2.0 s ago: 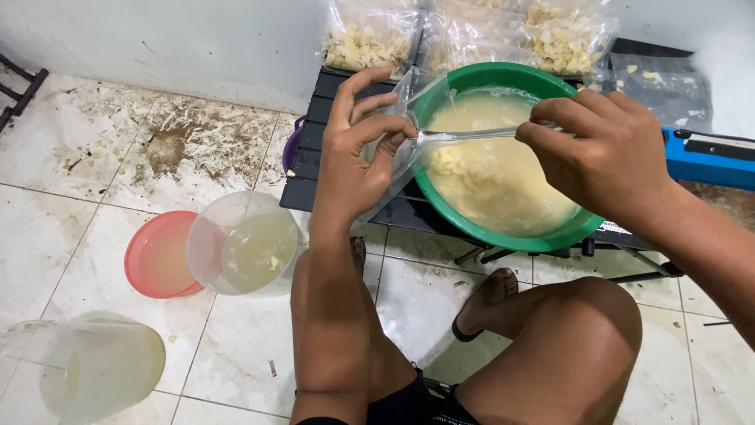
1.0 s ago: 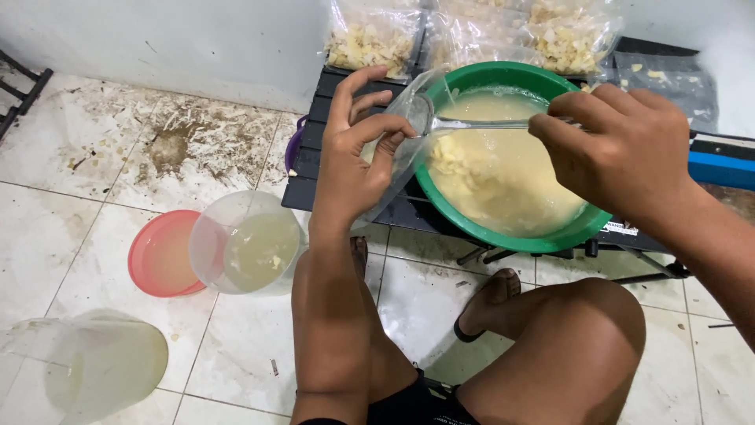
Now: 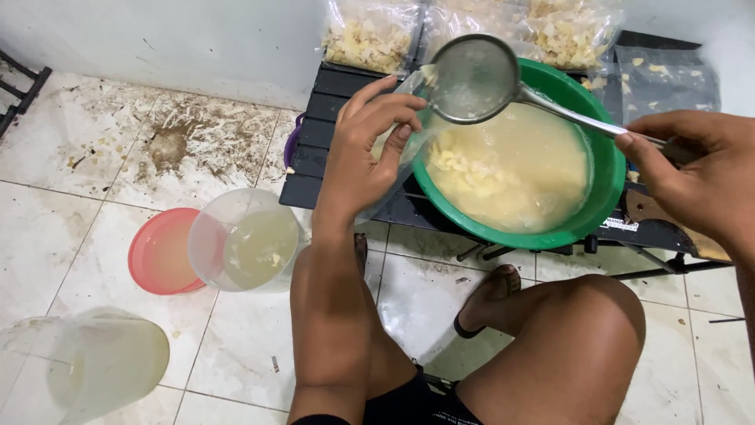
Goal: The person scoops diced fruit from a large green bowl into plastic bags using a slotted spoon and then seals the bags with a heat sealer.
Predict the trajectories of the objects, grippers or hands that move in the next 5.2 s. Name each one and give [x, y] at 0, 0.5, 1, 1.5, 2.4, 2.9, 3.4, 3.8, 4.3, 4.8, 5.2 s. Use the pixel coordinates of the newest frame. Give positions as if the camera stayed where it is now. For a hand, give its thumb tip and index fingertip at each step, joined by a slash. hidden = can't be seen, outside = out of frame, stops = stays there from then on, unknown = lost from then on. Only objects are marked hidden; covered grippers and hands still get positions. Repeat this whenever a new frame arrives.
metal strainer ladle: [525, 96] [603, 119] [598, 137] [599, 146] [589, 154] [591, 164] [545, 186] [521, 191] [518, 178] stops
clear plastic bag partly filled with diced fruit: [395, 146] [390, 135] [397, 155] [397, 148] [407, 131] [408, 138] stops
left hand: [412, 132]/[417, 133] [364, 85]/[384, 87] [412, 116]/[422, 107] [385, 95]/[368, 73] [388, 101]/[383, 92] [393, 106]/[389, 101] [396, 108]/[393, 102] stops
right hand: [634, 139]/[635, 131] [669, 196]/[675, 188] [646, 211]/[651, 206] [646, 223]/[655, 217] [633, 224]/[639, 221] [659, 213]/[662, 203] [614, 233]/[621, 220] [584, 233]/[589, 225] [583, 222]/[589, 213] stops

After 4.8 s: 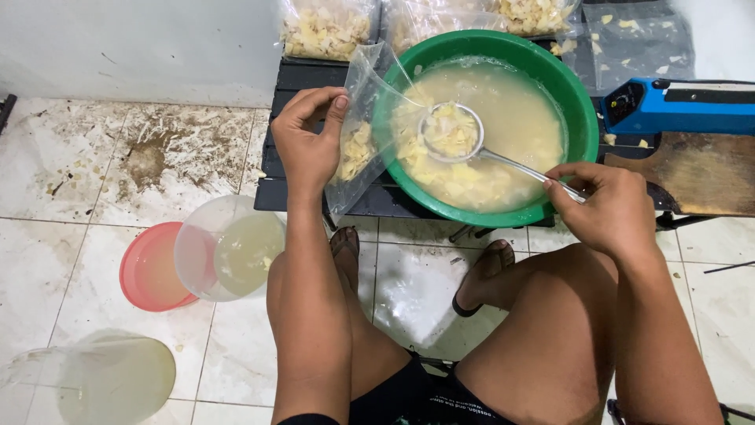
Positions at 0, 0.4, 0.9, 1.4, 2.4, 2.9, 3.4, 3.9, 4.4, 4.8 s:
metal strainer ladle: [485, 152] [484, 155] [493, 161] [503, 166] [499, 158] [499, 157] [502, 154] [515, 135] [550, 87] [557, 77]
right hand: [553, 189]/[558, 179] [556, 190]/[560, 179] [570, 194]/[573, 185] [580, 199]/[588, 191] [573, 192]/[579, 184] [575, 193]/[580, 183] [575, 191]/[581, 179] [597, 174]/[599, 164] [634, 144]/[648, 121] [645, 137]/[653, 119]

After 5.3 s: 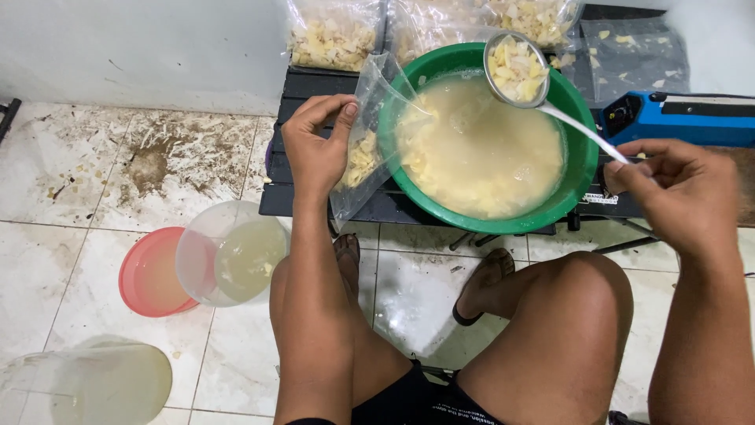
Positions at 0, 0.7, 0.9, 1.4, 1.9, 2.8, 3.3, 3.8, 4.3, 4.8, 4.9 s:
metal strainer ladle: [545, 106] [539, 134] [530, 151] [530, 149] [552, 124] [555, 122] [524, 147] [523, 157] [532, 144] [553, 133] [543, 144]
right hand: [617, 171]/[627, 149] [594, 197]/[598, 195] [586, 205]/[593, 200] [587, 204]/[596, 201] [617, 191]/[621, 186] [603, 199]/[609, 194] [577, 210]/[581, 200] [577, 217]/[585, 205] [587, 215]/[591, 204] [597, 209]/[605, 199] [591, 212]/[598, 201]

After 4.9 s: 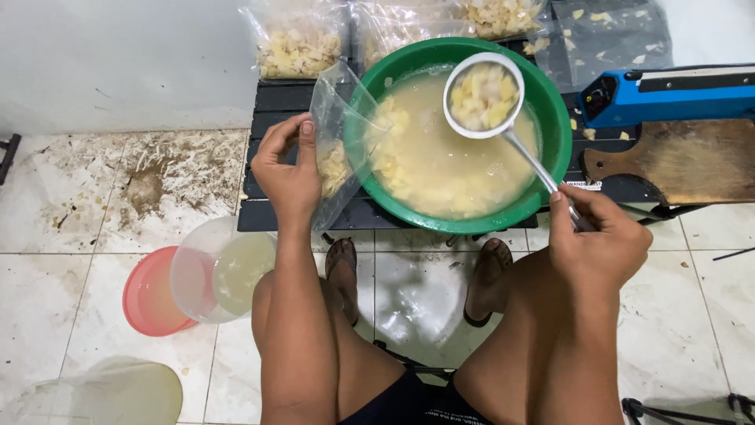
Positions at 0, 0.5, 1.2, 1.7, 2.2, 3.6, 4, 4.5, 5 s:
metal strainer ladle: [508, 133] [504, 139] [503, 132] [500, 131] [537, 103] [514, 120] [513, 121] [521, 116] [534, 100]
right hand: [564, 198]/[570, 186] [560, 199]/[570, 188] [558, 194]/[567, 186] [558, 196]/[566, 187] [579, 190]/[587, 183] [561, 192]/[570, 181] [562, 192]/[572, 181] [570, 189]/[584, 176] [579, 190]/[587, 174]

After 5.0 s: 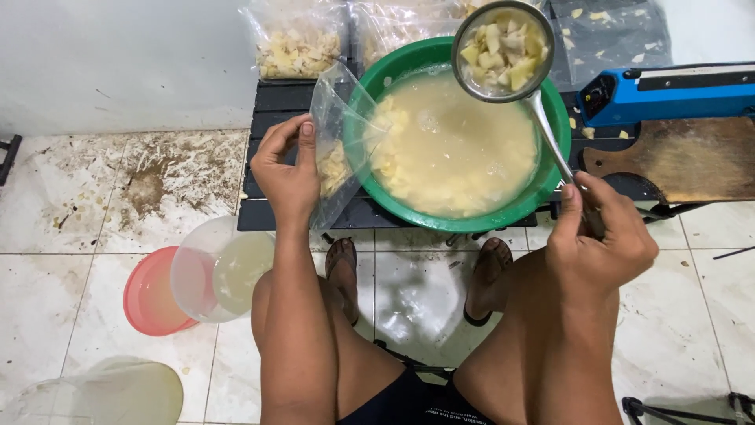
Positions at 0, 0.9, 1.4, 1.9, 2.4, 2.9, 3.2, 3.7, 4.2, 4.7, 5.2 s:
metal strainer ladle: [533, 99] [492, 123] [469, 134] [483, 119] [494, 129] [450, 93] [401, 109] [371, 126] [373, 139] [352, 138] [349, 136]
clear plastic bag partly filled with diced fruit: [340, 149] [340, 149] [341, 149] [340, 148] [341, 149] [334, 159] [326, 170] [313, 168] [312, 171] [304, 168] [303, 167]
left hand: [313, 125]/[309, 120] [313, 127]/[311, 120] [315, 127]/[311, 120] [313, 125]/[311, 119] [314, 126]/[312, 119] [342, 120]/[347, 111] [333, 120]/[334, 115] [326, 120]/[326, 115] [330, 134]/[332, 133] [308, 134]/[308, 131] [303, 133]/[303, 133]
right hand: [578, 189]/[586, 173] [537, 200]/[541, 185] [524, 214]/[512, 192] [535, 210]/[525, 182] [543, 207]/[548, 189] [547, 162]/[549, 134] [515, 139]/[510, 113] [482, 143]/[467, 123] [485, 149]/[474, 138] [465, 139]/[450, 128] [458, 128]/[442, 122]

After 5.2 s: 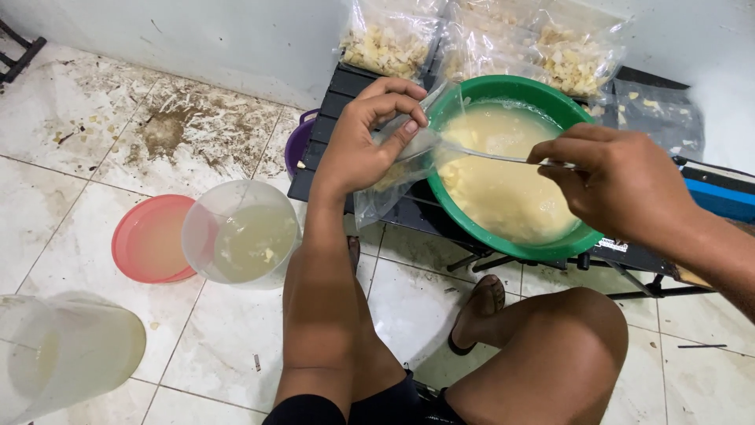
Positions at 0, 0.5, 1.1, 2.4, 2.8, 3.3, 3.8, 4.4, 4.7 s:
metal strainer ladle: [451, 145] [450, 148] [521, 120] [545, 188] [556, 195] stops
clear plastic bag partly filled with diced fruit: [403, 161] [403, 162] [404, 161] [412, 163] [405, 160] [407, 143] [443, 139] [452, 125] [446, 159]
left hand: [414, 129]/[419, 130] [422, 138]/[428, 136] [423, 137]/[428, 134] [425, 134]/[437, 113] [397, 124]/[416, 100] [376, 106]/[373, 92] [381, 81]/[380, 69] [352, 102]/[352, 97] [364, 116]/[368, 104]
right hand: [556, 171]/[542, 161] [558, 168]/[536, 162] [626, 193]/[620, 175] [612, 227]/[629, 205] [463, 208]/[483, 153] [471, 163]/[479, 162] [470, 194]/[476, 172] [525, 146]/[530, 144] [546, 151]/[544, 145]

